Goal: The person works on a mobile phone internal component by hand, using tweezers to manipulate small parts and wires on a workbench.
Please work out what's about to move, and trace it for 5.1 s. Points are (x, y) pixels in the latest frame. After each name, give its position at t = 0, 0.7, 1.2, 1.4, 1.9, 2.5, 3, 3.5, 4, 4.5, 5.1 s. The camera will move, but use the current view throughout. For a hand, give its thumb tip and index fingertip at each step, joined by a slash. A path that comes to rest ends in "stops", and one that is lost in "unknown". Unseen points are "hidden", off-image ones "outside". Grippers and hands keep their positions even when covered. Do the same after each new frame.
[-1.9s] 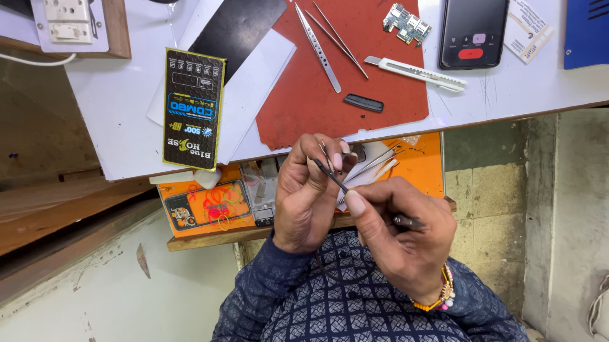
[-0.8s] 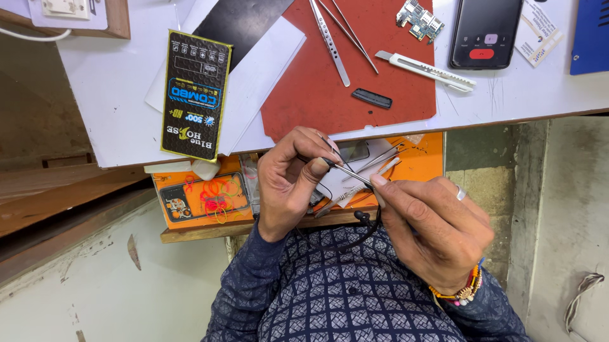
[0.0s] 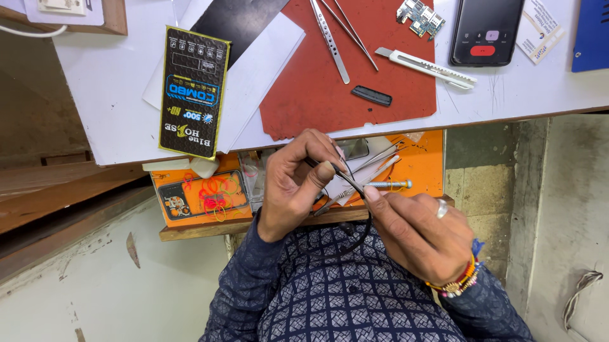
perforated steel tweezers: (360, 190) (361, 208) (359, 193) (356, 193) (369, 197) (351, 199) (352, 193) (351, 187) (352, 193) stops
black neckband earphone cable: (364, 234) (365, 241) (355, 210) (353, 176) (336, 175) (323, 179) (322, 175) (359, 213) (357, 217) (350, 219) (353, 223)
left hand: (336, 168)/(336, 170) (350, 194)/(343, 194) (342, 183)/(345, 182) (341, 185)/(345, 181) (336, 175)/(336, 174) (321, 182)/(325, 179) (320, 173)/(324, 172) (307, 165)/(308, 161) (314, 173)/(310, 171) (318, 178)/(315, 174) (317, 174)/(316, 172)
right hand: (381, 204)/(372, 189) (376, 205)/(377, 205) (366, 208)/(368, 201) (371, 211)/(367, 196) (353, 215)/(371, 192) (372, 203)/(366, 224) (360, 205)/(361, 196) (388, 201)/(370, 189) (370, 203)/(368, 184) (373, 201)/(360, 207) (370, 199)/(367, 203)

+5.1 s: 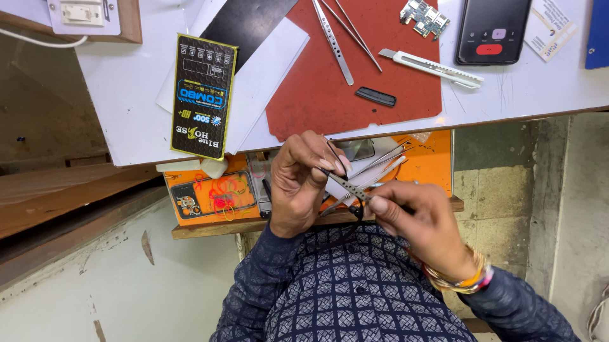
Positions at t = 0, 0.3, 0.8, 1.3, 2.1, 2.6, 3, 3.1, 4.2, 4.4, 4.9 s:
perforated steel tweezers: (359, 194) (359, 189) (358, 192) (356, 188) (462, 188) (415, 111) (396, 51) (407, 78) stops
black neckband earphone cable: (358, 220) (356, 213) (358, 215) (353, 210) (310, 175) (310, 179) (311, 174) (327, 167) (331, 198) (335, 186) (327, 194)
left hand: (323, 172)/(322, 170) (324, 166)/(318, 166) (322, 163)/(320, 164) (321, 151)/(315, 158) (267, 113)/(278, 109) (266, 113)/(279, 109) (260, 115)/(275, 111) (272, 118)/(283, 114) (315, 144)/(312, 113) (330, 161)/(316, 123) (316, 153)/(314, 157)
right hand: (376, 199)/(372, 203) (374, 197)/(374, 192) (375, 195)/(372, 204) (370, 200)/(374, 188) (464, 190)/(482, 176) (415, 116)/(428, 117) (403, 75)/(408, 68) (381, 75)/(388, 77) (358, 144)/(365, 140) (358, 153)/(368, 143) (340, 171)/(344, 156)

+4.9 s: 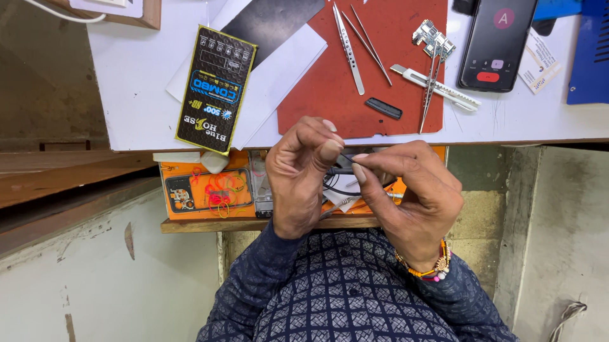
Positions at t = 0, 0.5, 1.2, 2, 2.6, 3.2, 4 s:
black neckband earphone cable: (343, 190) (338, 199) (367, 181) (361, 167) (356, 164) (355, 164) (350, 166)
left hand: (336, 150)/(332, 154) (288, 146)/(312, 120) (332, 166)/(336, 159) (327, 156)/(331, 153) (328, 160)/(331, 154) (331, 162)/(332, 158) (338, 164)/(339, 160)
right hand: (357, 169)/(364, 155) (360, 165)/(365, 150) (375, 167)/(381, 154) (371, 176)/(385, 165) (365, 176)/(376, 165) (362, 178)/(373, 167) (362, 174)/(371, 164)

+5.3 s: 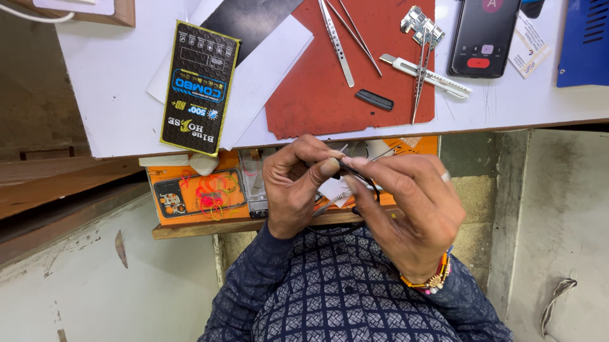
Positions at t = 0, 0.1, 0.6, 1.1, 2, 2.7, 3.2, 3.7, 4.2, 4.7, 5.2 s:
black neckband earphone cable: (363, 178) (345, 168) (364, 168) (361, 162) (334, 168) (322, 181) (322, 184) (320, 188) (311, 189) (308, 192) (300, 195)
left hand: (332, 165)/(332, 161) (331, 166)/(333, 160) (334, 163)/(337, 150) (326, 146)/(328, 145) (338, 188)/(332, 170) (333, 191)/(331, 169) (342, 184)/(350, 160) (352, 182)/(351, 166) (341, 171)/(342, 160) (343, 170)/(341, 166) (334, 167)/(332, 167)
right hand: (352, 184)/(366, 165) (352, 174)/(361, 162) (360, 167)/(370, 147) (366, 168)/(374, 154) (401, 168)/(419, 135) (373, 159)/(376, 140) (373, 160)/(379, 151) (369, 161)/(376, 152) (360, 165)/(371, 158) (359, 164)/(369, 161) (358, 171)/(373, 152)

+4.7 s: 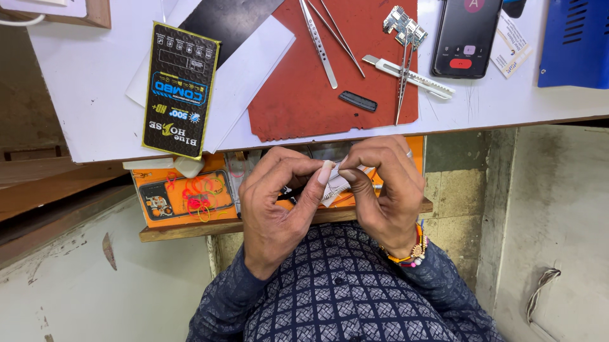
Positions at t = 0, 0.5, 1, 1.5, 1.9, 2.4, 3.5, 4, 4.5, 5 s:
black neckband earphone cable: (291, 194) (283, 197) (283, 198) (296, 194) (295, 199) (317, 173) (321, 177) (322, 177) (321, 177) (300, 205)
left hand: (325, 171)/(324, 167) (317, 168)/(314, 168) (318, 174)/(318, 170) (325, 182)/(317, 170) (325, 183)/(317, 174) (317, 183)/(312, 176) (317, 188)/(311, 179) (309, 186)/(311, 179) (312, 186)/(314, 179) (323, 191)/(320, 178)
right hand: (342, 164)/(351, 162) (340, 171)/(354, 153) (339, 175)/(367, 169) (334, 179)/(374, 183) (326, 183)/(370, 185) (324, 183)/(368, 188) (323, 184)/(370, 192) (334, 180)/(361, 165) (333, 185)/(379, 187) (326, 196)/(380, 210)

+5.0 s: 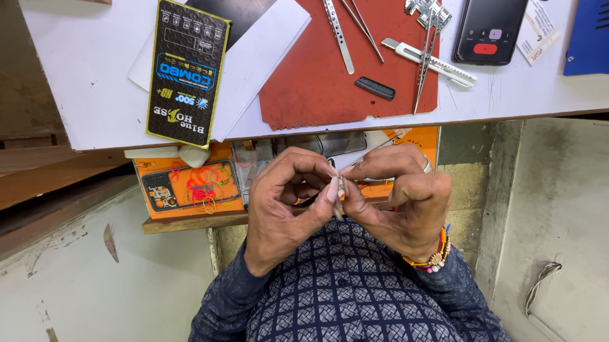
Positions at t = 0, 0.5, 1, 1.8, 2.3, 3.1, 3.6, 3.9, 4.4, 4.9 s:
right hand: (337, 191)/(395, 207) (340, 188)/(396, 208) (344, 188)/(400, 207) (343, 190)/(401, 211) (342, 196)/(401, 215) stops

